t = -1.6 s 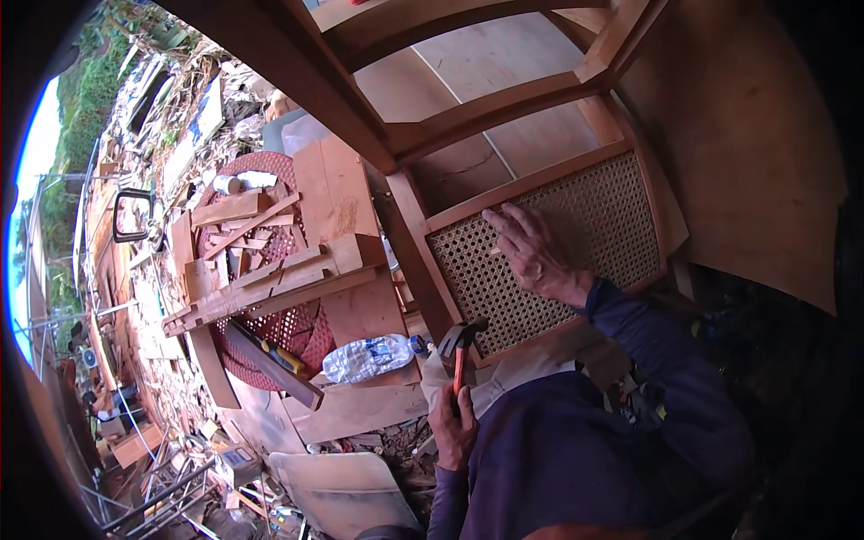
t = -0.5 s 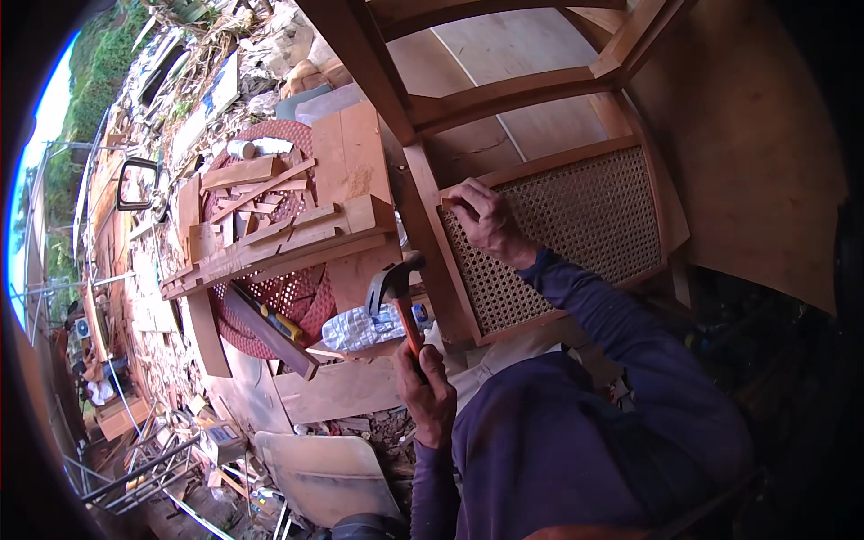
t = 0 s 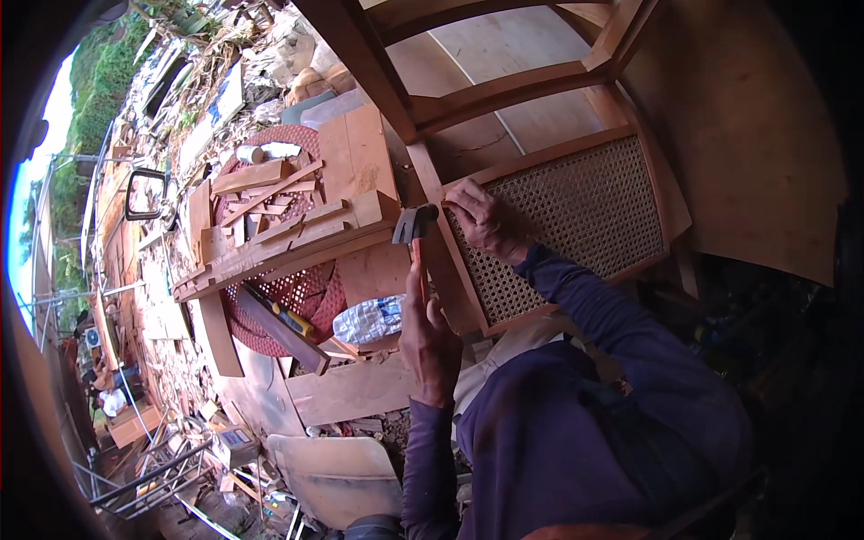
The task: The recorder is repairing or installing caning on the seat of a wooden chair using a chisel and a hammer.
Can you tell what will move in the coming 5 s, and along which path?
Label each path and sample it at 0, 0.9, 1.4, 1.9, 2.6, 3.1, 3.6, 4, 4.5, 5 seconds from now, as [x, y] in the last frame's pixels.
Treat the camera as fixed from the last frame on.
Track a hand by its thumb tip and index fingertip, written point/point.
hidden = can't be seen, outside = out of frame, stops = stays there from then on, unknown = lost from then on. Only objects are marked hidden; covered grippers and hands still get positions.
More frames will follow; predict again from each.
claw hammer with orange handle: [416, 247] [422, 231] [483, 266] [491, 274] [486, 271] [495, 188] [472, 191] [458, 233] [493, 271] [496, 269]
small wooden chisel stick: [447, 204] [461, 201] [529, 172] [519, 171] [506, 169] [518, 172] [514, 171] [532, 168] hidden hidden
left hand: [430, 302]/[411, 271] [441, 284]/[419, 249] [490, 309]/[477, 282] [500, 313]/[488, 288] [494, 312]/[482, 283] [509, 245]/[489, 208] [504, 243]/[480, 206] [481, 286]/[460, 254] [504, 311]/[490, 286] [503, 313]/[491, 282]
right hand: [451, 209]/[448, 201] [468, 203]/[468, 197] [541, 191]/[534, 176] [528, 209]/[518, 192] [512, 172]/[515, 166] [521, 173]/[522, 167] [521, 174]/[522, 170] [537, 175]/[540, 170] [549, 202]/[544, 184] [547, 193]/[542, 179]

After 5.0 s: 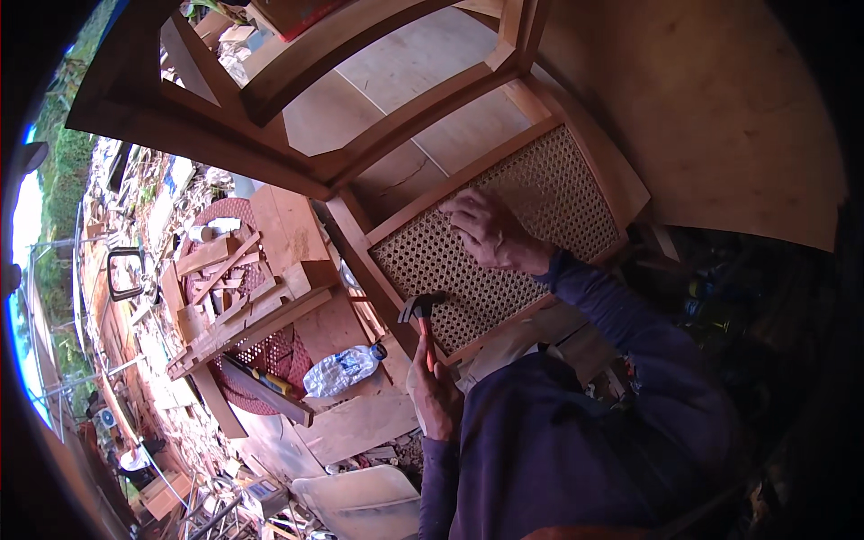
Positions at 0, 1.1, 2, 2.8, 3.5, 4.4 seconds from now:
claw hammer with orange handle: [423, 323] [413, 234] [403, 301] [424, 325] [411, 345] [357, 329]
small wooden chisel stick: hidden [452, 196] [453, 204] [423, 226] [399, 245] [404, 242]
left hand: [438, 363]/[420, 337] [432, 287]/[406, 252] [427, 346]/[399, 320] [434, 360]/[416, 336] [440, 375]/[414, 360] [410, 353]/[371, 348]
right hand: [463, 231]/[454, 218] [454, 198]/[460, 194] [459, 221]/[456, 213] [413, 270]/[400, 262] [400, 247]/[402, 242] [407, 248]/[406, 240]

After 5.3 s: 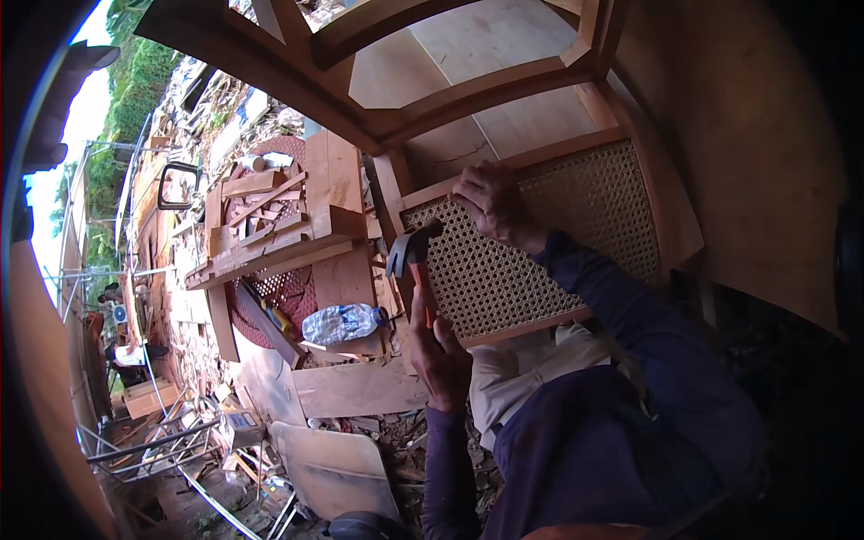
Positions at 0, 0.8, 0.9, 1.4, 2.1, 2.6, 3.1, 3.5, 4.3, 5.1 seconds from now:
claw hammer with orange handle: [419, 270] [423, 266] [445, 266] [473, 219] [491, 191] [500, 184] [518, 207] [519, 231] [528, 248] [524, 237]
small wooden chisel stick: [454, 197] [530, 164] [542, 165] [517, 173] [525, 168] [527, 169] [574, 149] [606, 156] hidden hidden
left hand: [439, 318]/[416, 292] [446, 312]/[421, 284] [463, 313]/[440, 285] [491, 278]/[468, 243] [511, 255]/[489, 218] [506, 248]/[496, 203] [532, 264]/[512, 227] [522, 283]/[515, 245] [535, 296]/[527, 260] [536, 287]/[522, 256]
right hand: [458, 199]/[462, 193] [533, 167]/[533, 164] [550, 164]/[551, 161] [519, 176]/[524, 171] [527, 172]/[530, 166] [528, 172]/[532, 166] [581, 150]/[583, 144] [614, 162]/[611, 151] [596, 196]/[587, 170] [642, 173]/[640, 147]

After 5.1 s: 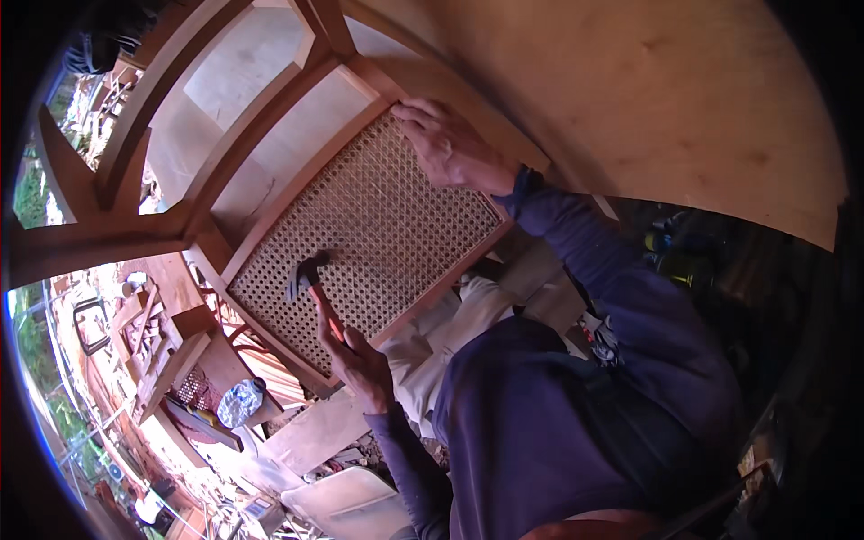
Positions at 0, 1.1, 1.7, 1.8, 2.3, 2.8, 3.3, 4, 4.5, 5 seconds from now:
claw hammer with orange handle: [315, 292] [374, 293] [475, 280] [484, 277] [542, 247] [540, 254] [554, 271] [532, 274] [488, 288] [491, 292]
small wooden chisel stick: hidden hidden [526, 233] [523, 229] [532, 231] [540, 233] [547, 227] [542, 232] [561, 220] [529, 229]
left hand: [348, 334]/[321, 311] [399, 339]/[376, 308] [484, 328]/[467, 298] [491, 325]/[475, 293] [525, 306]/[544, 260] [520, 315]/[541, 267] [543, 320]/[560, 287] [530, 327]/[537, 288] [498, 343]/[486, 308] [495, 345]/[486, 316]
right hand: [423, 151]/[406, 124] [539, 266]/[534, 255] [528, 238]/[534, 233] [525, 236]/[530, 231] [533, 233]/[544, 231] [537, 236]/[547, 232] [544, 232]/[553, 231] [540, 236]/[546, 235] [567, 224]/[568, 221] [530, 234]/[541, 240]

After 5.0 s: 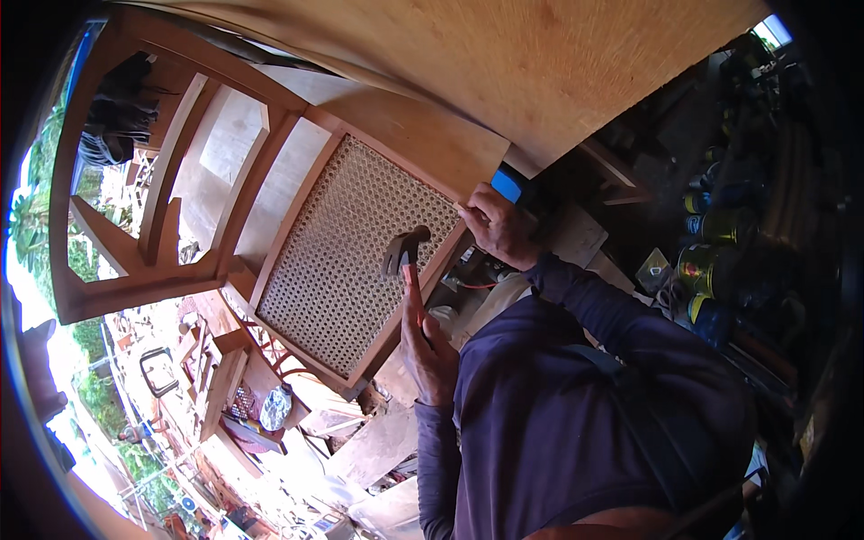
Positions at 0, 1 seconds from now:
claw hammer with orange handle: [409, 271] [378, 363]
small wooden chisel stick: [459, 207] [435, 236]
left hand: [427, 319]/[405, 293] [407, 389]/[383, 376]
right hand: [462, 211]/[474, 213] [444, 236]/[443, 231]

